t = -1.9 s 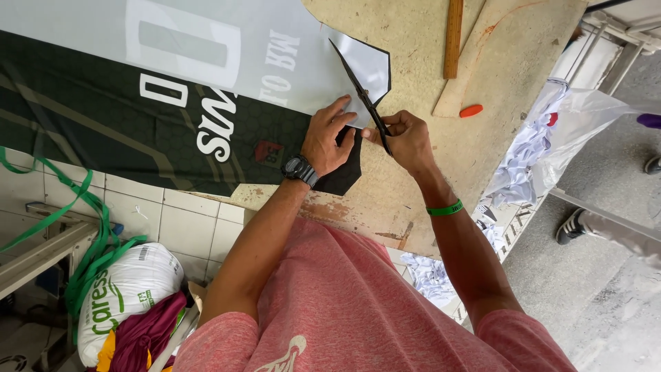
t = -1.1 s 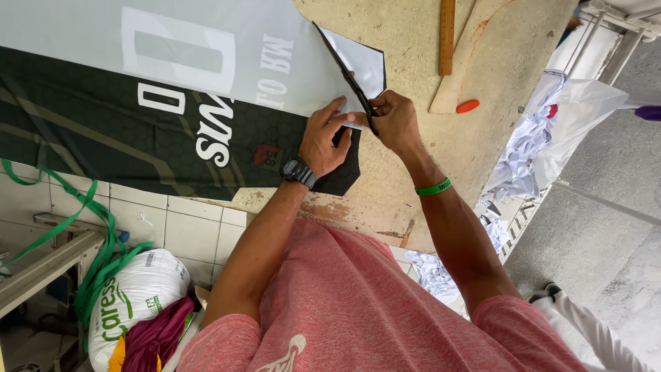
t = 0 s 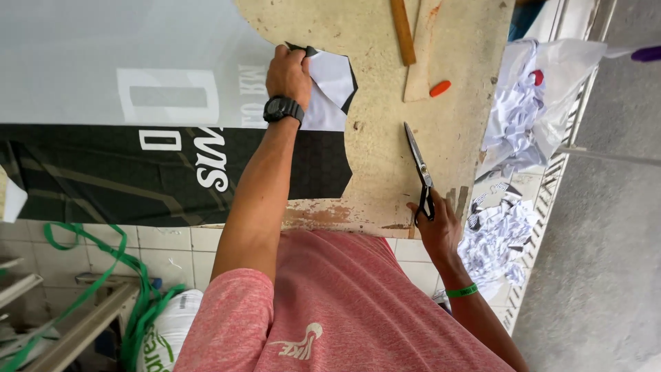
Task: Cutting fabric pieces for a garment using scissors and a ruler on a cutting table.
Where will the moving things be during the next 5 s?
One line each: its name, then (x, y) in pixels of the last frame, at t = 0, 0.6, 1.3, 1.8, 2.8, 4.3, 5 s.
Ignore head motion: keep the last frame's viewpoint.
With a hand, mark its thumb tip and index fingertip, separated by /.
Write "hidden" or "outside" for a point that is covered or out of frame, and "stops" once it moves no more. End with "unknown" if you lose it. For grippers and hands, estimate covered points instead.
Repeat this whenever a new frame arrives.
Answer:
black-handled tailor's scissors: (423, 176) (420, 176) (436, 184) stops
jersey back panel with large number, white reverse: (155, 72) (155, 72) (83, 86) (61, 66) (83, 60) (121, 51) outside
dark jersey front panel printed LEWIS 02, white reverse: (165, 174) (165, 174) (165, 174) (165, 174) (165, 174) (165, 174) (153, 110)
triangular black and white fabric offcut: (330, 74) (313, 28) outside hidden hidden hidden hidden
right hand: (409, 206)/(431, 190) (418, 214)/(428, 194) (312, 133)/(320, 129) (307, 108)/(313, 124) (326, 120)/(333, 133) (197, 97)/(206, 90) (174, 216)/(176, 205)

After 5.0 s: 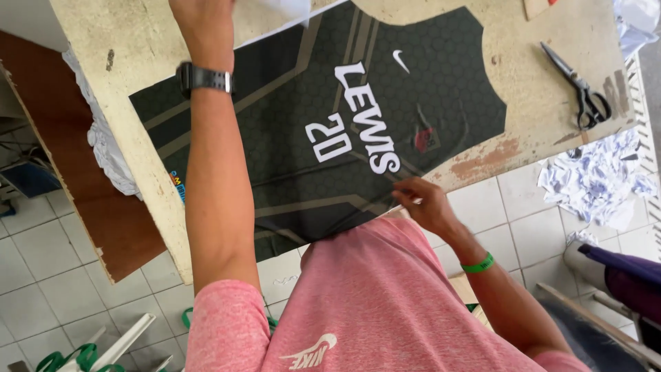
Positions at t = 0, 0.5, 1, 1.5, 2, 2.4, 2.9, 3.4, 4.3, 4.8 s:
dark jersey front panel printed LEWIS 02, white reverse: (320, 129) (313, 132) (325, 141) (337, 152) (332, 165) (317, 174) (310, 194) (304, 193) (289, 132) (281, 128)
left hand: (272, 32)/(253, 19) (266, 183)/(246, 174) (240, 271)/(224, 281) (227, 264)/(228, 269) (238, 288)/(225, 289) (232, 302)/(226, 298) (227, 332)/(224, 328) (208, 332)/(208, 329) (139, 149)/(139, 149) (132, 148)/(135, 146)
right hand: (394, 195)/(391, 186) (423, 193)/(423, 187) (421, 200)/(430, 199) (418, 194)/(423, 194) (433, 218)/(433, 208) (429, 224)/(426, 209) (429, 253)/(422, 246) (432, 234)/(429, 228) (349, 50)/(352, 47) (350, 46)/(351, 39)

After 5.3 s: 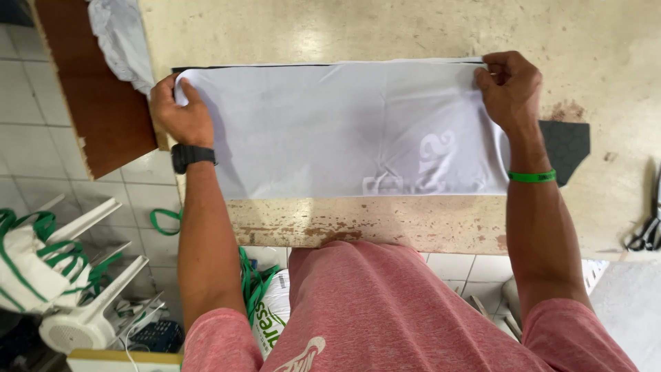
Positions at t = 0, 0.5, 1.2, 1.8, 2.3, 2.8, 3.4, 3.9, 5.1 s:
dark jersey front panel printed LEWIS 02, white reverse: (356, 129) (351, 131) (365, 130) (370, 131) (376, 146) (392, 147) (429, 157) (452, 152) (439, 161)
left hand: (182, 80)/(179, 76) (170, 79)/(153, 63) (180, 78)/(167, 58) (195, 89)/(183, 69) (331, 153)/(325, 139) (396, 178)/(399, 169) (558, 139)/(560, 138) (562, 134)/(559, 136) (564, 130)/(565, 128)
right hand: (483, 72)/(487, 61) (487, 77)/(495, 60) (488, 79)/(505, 60) (518, 78)/(529, 67) (484, 240)/(492, 234) (589, 166)/(598, 165) (564, 191)/(570, 196) (571, 194)/(577, 202) (581, 186)/(590, 185)

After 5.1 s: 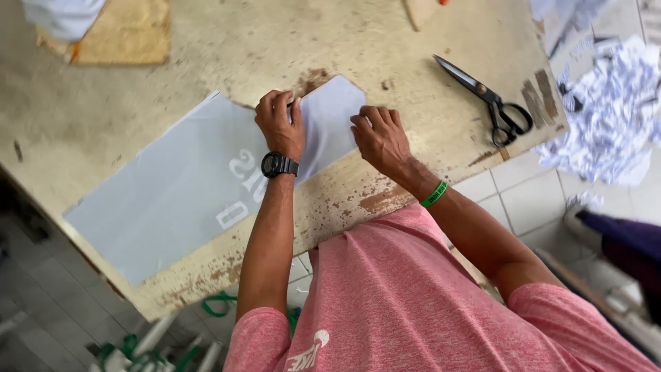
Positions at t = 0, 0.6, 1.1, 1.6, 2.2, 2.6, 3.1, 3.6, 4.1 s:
black-handled tailor's scissors: (489, 97) (489, 97) (489, 97) (489, 97) (483, 93) (486, 89) (345, 92) (261, 63) (247, 63)
dark jersey front panel printed LEWIS 02, white reverse: (212, 181) (215, 181) (207, 178) (210, 179) (195, 185) stops
left hand: (294, 98)/(290, 96) (155, 157)/(134, 156) (104, 234)/(89, 241) (107, 229)/(89, 232) (240, 208)/(207, 204) (300, 199)/(272, 181) (286, 198)/(261, 183) stops
right hand: (353, 127)/(356, 122) (332, 151)/(340, 109) (328, 159)/(338, 110) (333, 161)/(341, 107) (485, 125)/(490, 99) (501, 135)/(507, 99) (367, 124)/(363, 89) (276, 74)/(270, 52) (262, 71)/(257, 50)

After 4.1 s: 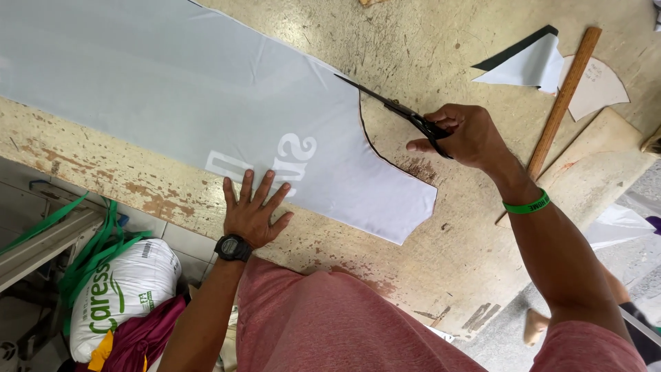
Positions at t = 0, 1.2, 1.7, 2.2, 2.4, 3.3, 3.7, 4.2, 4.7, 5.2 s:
black-handled tailor's scissors: (403, 112) (399, 114) (401, 112) (392, 104) (392, 104) (366, 95) (354, 92) (343, 84) (333, 77) (322, 71)
right hand: (415, 150)/(425, 124) (410, 154)/(430, 127) (414, 151)/(433, 125) (402, 145)/(421, 120) (403, 145)/(422, 118) (381, 129)/(393, 107) (366, 132)/(386, 105) (351, 132)/(377, 96) (340, 125)/(368, 96) (330, 120)/(357, 91)

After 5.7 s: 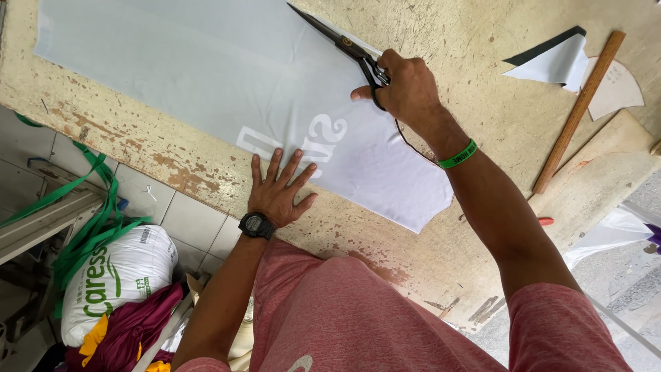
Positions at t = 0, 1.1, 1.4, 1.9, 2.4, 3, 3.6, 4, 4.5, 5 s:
black-handled tailor's scissors: (349, 46) (319, 28) (318, 26) (328, 21) (480, 173) (447, 262) (450, 263) (441, 258) (441, 258) (450, 256)
thin white fabric strip: (353, 37) (353, 37) (353, 37) (353, 37) (353, 37) (351, 40) (78, 48) hidden hidden hidden
left hand: (317, 196)/(314, 164) (315, 196)/(314, 163) (315, 196)/(314, 164) (316, 196)/(314, 163) (317, 190)/(304, 157) (349, 35)/(356, 41) (76, 60)/(53, 44) (144, 239)/(121, 234) (266, 218)/(262, 208) (287, 211)/(279, 193)
right hand: (354, 96)/(384, 68) (320, 83)/(357, 46) (317, 80)/(352, 46) (313, 66)/(348, 45) (443, 211)/(478, 205) (423, 287)/(445, 280) (440, 290)/(458, 288) (449, 227)/(460, 221) (514, 217)/(527, 213) (429, 276)/(438, 269)

